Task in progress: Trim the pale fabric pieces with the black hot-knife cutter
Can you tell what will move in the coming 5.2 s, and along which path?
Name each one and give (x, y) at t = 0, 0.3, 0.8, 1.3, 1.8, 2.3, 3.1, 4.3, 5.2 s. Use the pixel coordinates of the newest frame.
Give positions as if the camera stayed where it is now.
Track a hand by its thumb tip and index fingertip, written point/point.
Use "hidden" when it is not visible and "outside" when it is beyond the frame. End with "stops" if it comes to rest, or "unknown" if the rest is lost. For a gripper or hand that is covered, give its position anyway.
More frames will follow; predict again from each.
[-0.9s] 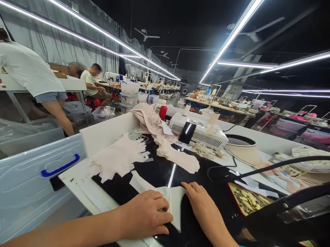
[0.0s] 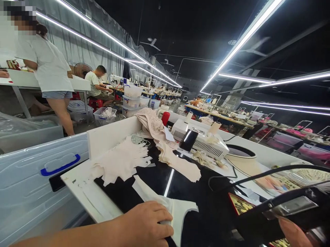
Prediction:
black hot-knife cutter: hidden hidden (269, 226) (270, 237) (267, 232) (269, 233) (273, 232) (273, 229) (278, 234)
left hand: (172, 245)/(169, 234) outside/(169, 235) outside/(172, 244) (181, 241)/(174, 245) (181, 242)/(177, 246) (181, 236)/(178, 237) (178, 238)/(180, 243) (174, 246)/(178, 246) (176, 244)/(178, 246)

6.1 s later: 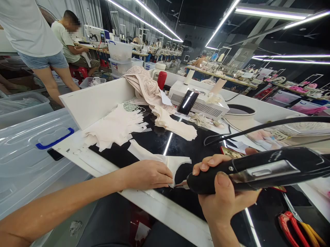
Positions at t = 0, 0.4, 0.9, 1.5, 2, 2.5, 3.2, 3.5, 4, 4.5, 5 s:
black hot-knife cutter: (259, 170) (259, 170) (260, 170) (258, 169) (252, 169) (278, 155) (259, 149) (259, 149) (258, 149) (253, 149) (258, 152)
pale fabric piece: (165, 161) (165, 161) (165, 161) (165, 161) (166, 161) (168, 173) (156, 182) (156, 181) stops
left hand: (169, 187)/(172, 186) (169, 187)/(171, 187) (170, 187)/(171, 188) (170, 187)/(171, 189) (169, 184)/(174, 183) (167, 189)/(170, 189) (177, 177)/(187, 173) (177, 175)/(184, 170) (175, 174)/(183, 169) (178, 173)/(184, 169) (179, 171)/(185, 169)
right hand: (214, 167)/(250, 149) (216, 167)/(251, 149) (214, 166)/(249, 149) (215, 164)/(246, 151) (210, 163)/(242, 148) (238, 149)/(261, 149) (226, 145)/(246, 146) (225, 146)/(247, 147) (226, 144)/(248, 145) (226, 144)/(244, 145) (224, 148)/(245, 149)

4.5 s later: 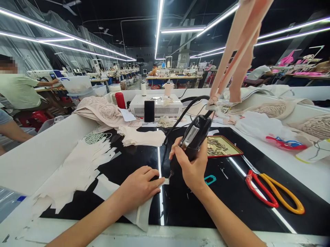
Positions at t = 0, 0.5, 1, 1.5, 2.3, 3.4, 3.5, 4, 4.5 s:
black hot-knife cutter: (192, 141) (194, 143) (193, 143) (190, 140) (190, 141) (187, 139) (185, 139) (184, 144) (188, 143)
pale fabric piece: (138, 209) (138, 210) (137, 209) (139, 209) (140, 210) (144, 207) stops
left hand: (159, 187)/(164, 181) (159, 186)/(164, 180) (155, 185)/(162, 184) (154, 185)/(161, 184) (148, 184)/(154, 186) stops
right hand: (174, 145)/(186, 140) (173, 149)/(186, 144) (173, 150)/(186, 144) (171, 147)/(184, 143) (170, 148)/(182, 143) (168, 144)/(181, 138) (168, 144)/(180, 138) (165, 149)/(179, 138) (169, 148)/(184, 132)

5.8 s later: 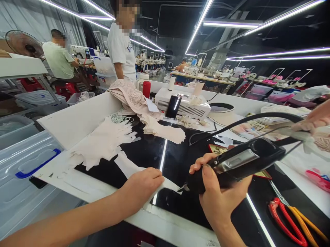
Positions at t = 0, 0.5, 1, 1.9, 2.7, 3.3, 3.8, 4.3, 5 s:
black hot-knife cutter: (236, 165) (234, 165) (216, 151) (203, 145) (193, 139) (196, 139) (214, 147) (232, 163) (234, 166)
pale fabric piece: (137, 172) (143, 174) (144, 174) (145, 171) (143, 171) (143, 170) (150, 180) (157, 170) (159, 173)
left hand: (152, 182)/(159, 187) (168, 215)/(168, 186) (167, 215)/(169, 186) (162, 209)/(169, 189) (162, 209)/(169, 189) (157, 195)/(165, 187) (149, 184)/(156, 181) (160, 177)/(163, 169) (163, 180)/(162, 169)
right hand: (200, 161)/(228, 154) (198, 162)/(224, 151) (188, 151)/(209, 145) (179, 146)/(196, 142) (171, 141)/(188, 138) (174, 141)/(188, 139) (190, 147)/(203, 144) (205, 160)/(217, 156) (206, 165)/(226, 149)

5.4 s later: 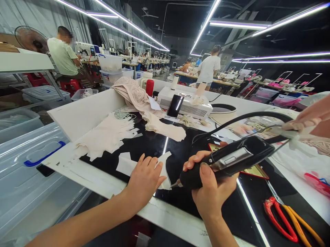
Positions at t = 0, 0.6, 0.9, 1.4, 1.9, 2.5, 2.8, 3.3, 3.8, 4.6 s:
black hot-knife cutter: (228, 161) (229, 162) (229, 162) (231, 163) (230, 156) (222, 153) (219, 149) (222, 156) (227, 164) (232, 163)
pale fabric piece: (157, 168) (151, 171) (151, 171) (150, 168) (150, 168) (149, 168) (149, 167) (152, 179) (154, 188) (154, 188)
left hand: (162, 176)/(161, 165) (167, 191)/(169, 195) (164, 192)/(169, 193) (163, 190)/(168, 188) (163, 192)/(168, 189) (161, 191)/(168, 188) (161, 192)/(167, 189) (164, 213)/(172, 197) (155, 168)/(167, 176) (149, 169)/(161, 177)
right hand: (200, 159)/(220, 145) (199, 160)/(220, 146) (200, 162)/(221, 145) (200, 162)/(220, 146) (201, 154)/(223, 140) (195, 151)/(215, 138) (195, 148)/(214, 137) (195, 154)/(213, 143) (198, 161)/(212, 152) (198, 162)/(207, 161)

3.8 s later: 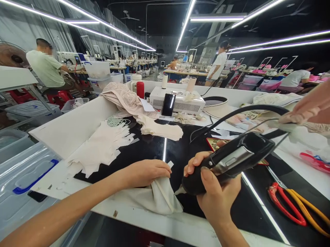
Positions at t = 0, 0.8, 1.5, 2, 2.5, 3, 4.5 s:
black hot-knife cutter: (228, 163) (234, 161) (233, 161) (226, 155) (217, 152) (210, 145) (209, 136)
left hand: (156, 174)/(170, 180) (151, 176)/(164, 182) unknown
right hand: (198, 164)/(211, 151) (199, 165)/(208, 162) (194, 165)/(218, 153) (191, 159)/(213, 151) (188, 154)/(206, 148) (185, 149)/(200, 146) (185, 139)/(200, 135)

